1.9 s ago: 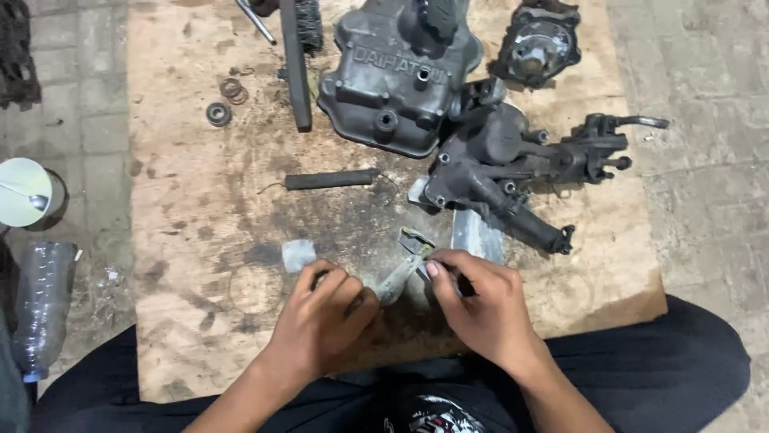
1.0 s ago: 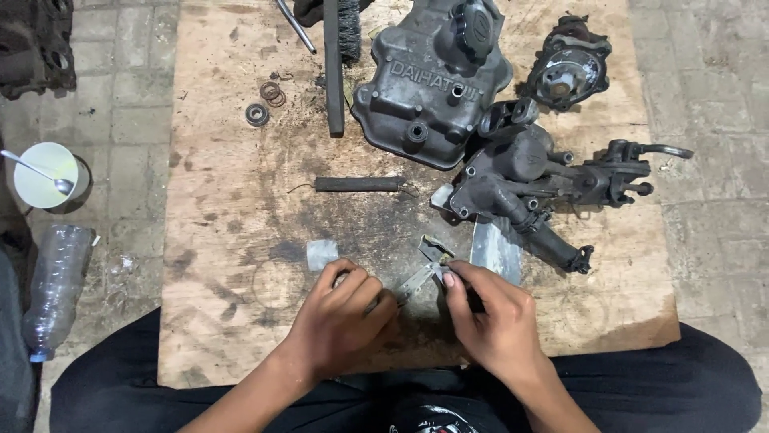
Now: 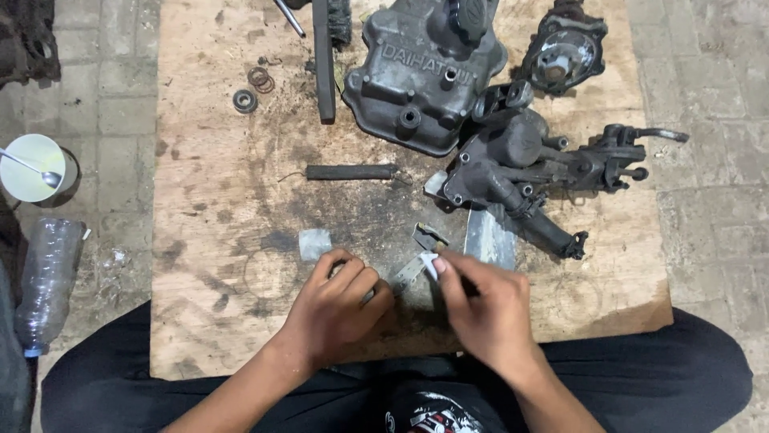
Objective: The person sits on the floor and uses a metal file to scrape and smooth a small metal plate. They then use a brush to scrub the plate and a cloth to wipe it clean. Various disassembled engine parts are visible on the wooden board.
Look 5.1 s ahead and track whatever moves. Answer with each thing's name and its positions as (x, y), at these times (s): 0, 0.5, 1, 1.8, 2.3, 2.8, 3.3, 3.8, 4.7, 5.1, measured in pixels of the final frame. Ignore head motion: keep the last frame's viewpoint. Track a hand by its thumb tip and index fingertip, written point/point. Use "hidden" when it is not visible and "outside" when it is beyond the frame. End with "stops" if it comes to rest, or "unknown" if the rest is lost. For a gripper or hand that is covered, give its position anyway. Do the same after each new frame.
left hand: (380, 291)/(373, 294) (382, 301)/(380, 292) (383, 310)/(381, 293) (384, 304)/(378, 295) (384, 302)/(380, 292) (381, 298)/(377, 293) (385, 301)/(376, 291) (393, 314)/(377, 295) (381, 295)/(379, 292) (385, 295)/(375, 293)
right hand: (442, 266)/(434, 254) (439, 262)/(439, 266) (432, 265)/(428, 267) (433, 264)/(429, 265) (429, 268)/(425, 268) (435, 258)/(434, 262) (426, 268)/(422, 272) (428, 269)/(425, 273) (432, 260)/(432, 260) (437, 261)/(434, 261)

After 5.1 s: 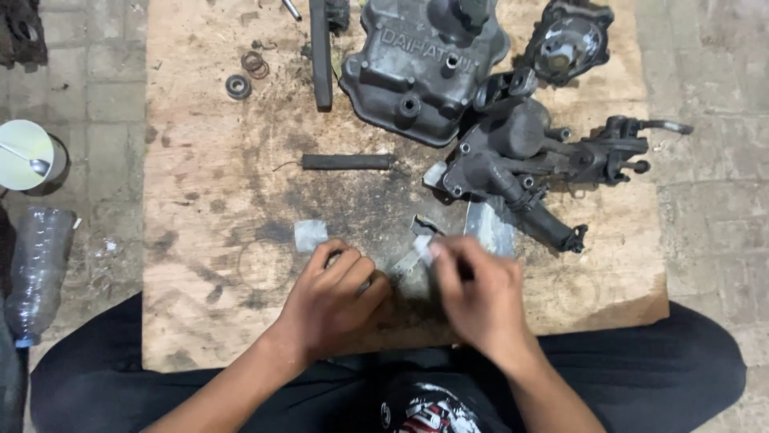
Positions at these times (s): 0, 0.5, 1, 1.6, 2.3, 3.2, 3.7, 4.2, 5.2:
small folded piece of sandpaper: (423, 248) (422, 252) (421, 257) (415, 257) (410, 264) (415, 269) stops
right hand: (436, 251)/(433, 251) (430, 255)/(430, 251) (432, 257)/(427, 256) (425, 261)/(422, 257) (419, 265)/(418, 259) (422, 267)/(420, 257) (421, 270)/(421, 278) stops

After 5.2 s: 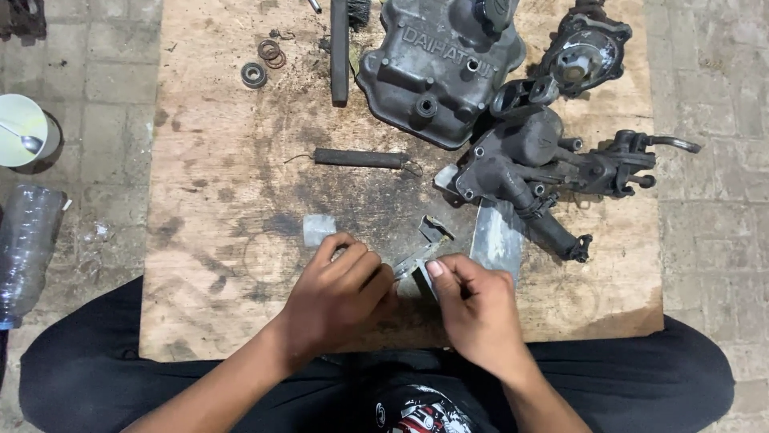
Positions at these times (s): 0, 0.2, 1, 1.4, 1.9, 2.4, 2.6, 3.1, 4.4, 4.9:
small folded piece of sandpaper: (423, 274) (422, 274) (428, 275) (427, 274) (436, 285) stops
narrow flat metal plate: (407, 265) (407, 264) (406, 268) (412, 267) (421, 272) stops
left hand: (393, 285)/(385, 279) (392, 284)/(384, 281) (392, 285)/(383, 284) (394, 285)/(387, 284) (408, 298)/(395, 294) stops
right hand: (431, 270)/(428, 285) (432, 270)/(427, 287) (434, 266)/(431, 292) (433, 276)/(437, 277) (448, 291)/(445, 296) (439, 288)/(439, 294) (439, 285)/(437, 294) (443, 281)/(444, 297) (438, 286)/(441, 307) (441, 284)/(443, 297)

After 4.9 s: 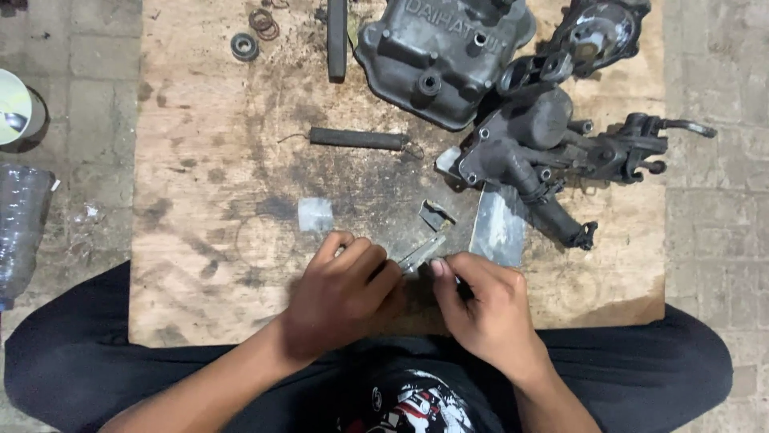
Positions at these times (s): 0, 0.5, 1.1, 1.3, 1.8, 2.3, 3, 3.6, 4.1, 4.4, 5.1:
left hand: (400, 280)/(391, 277) (400, 279)/(391, 276) (405, 285)/(390, 278) (400, 281)/(389, 278) (401, 282)/(390, 277) (413, 296)/(389, 279) (408, 294)/(392, 281) (403, 291)/(395, 276) (404, 290)/(396, 274) (405, 286)/(392, 274) (413, 277)/(393, 279)
right hand: (438, 268)/(440, 281) (435, 275)/(435, 281) (433, 274)/(437, 290) (432, 272)/(437, 288) (441, 266)/(439, 281) (429, 282)/(428, 279) (440, 270)/(436, 284) (443, 276)/(439, 283) (434, 277)/(434, 281) (443, 261)/(440, 275) (435, 254)/(435, 282)

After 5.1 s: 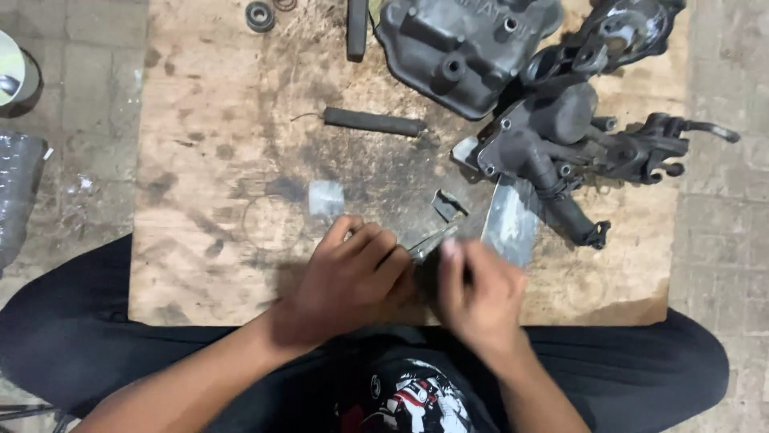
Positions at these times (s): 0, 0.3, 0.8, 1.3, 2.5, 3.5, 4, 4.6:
left hand: (426, 263)/(404, 264) (415, 268)/(406, 254) stops
right hand: (448, 240)/(446, 269) (463, 234)/(461, 248) (454, 242)/(452, 253) (445, 249)/(445, 267) (450, 250)/(446, 266) (454, 266)/(451, 277) stops

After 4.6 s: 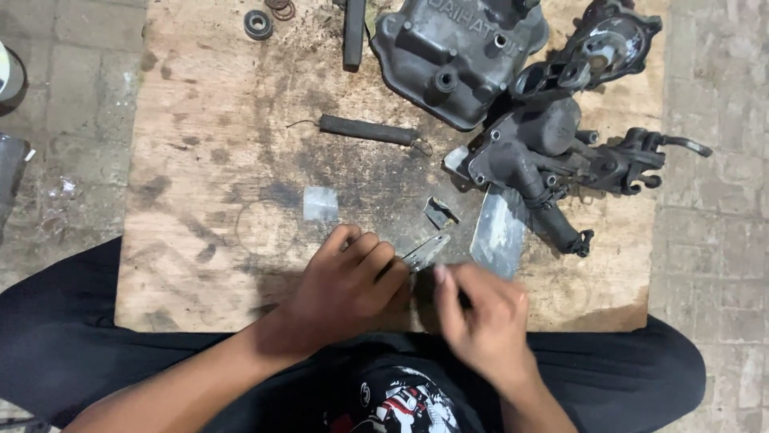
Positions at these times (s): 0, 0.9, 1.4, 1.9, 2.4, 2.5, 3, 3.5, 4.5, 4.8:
right hand: (444, 271)/(438, 289) (441, 274)/(436, 283) (453, 264)/(452, 282) (444, 274)/(440, 286) (442, 272)/(438, 289) (449, 265)/(444, 284) (439, 271)/(438, 286) (443, 262)/(440, 271) (440, 268)/(435, 278) (445, 270)/(439, 280)

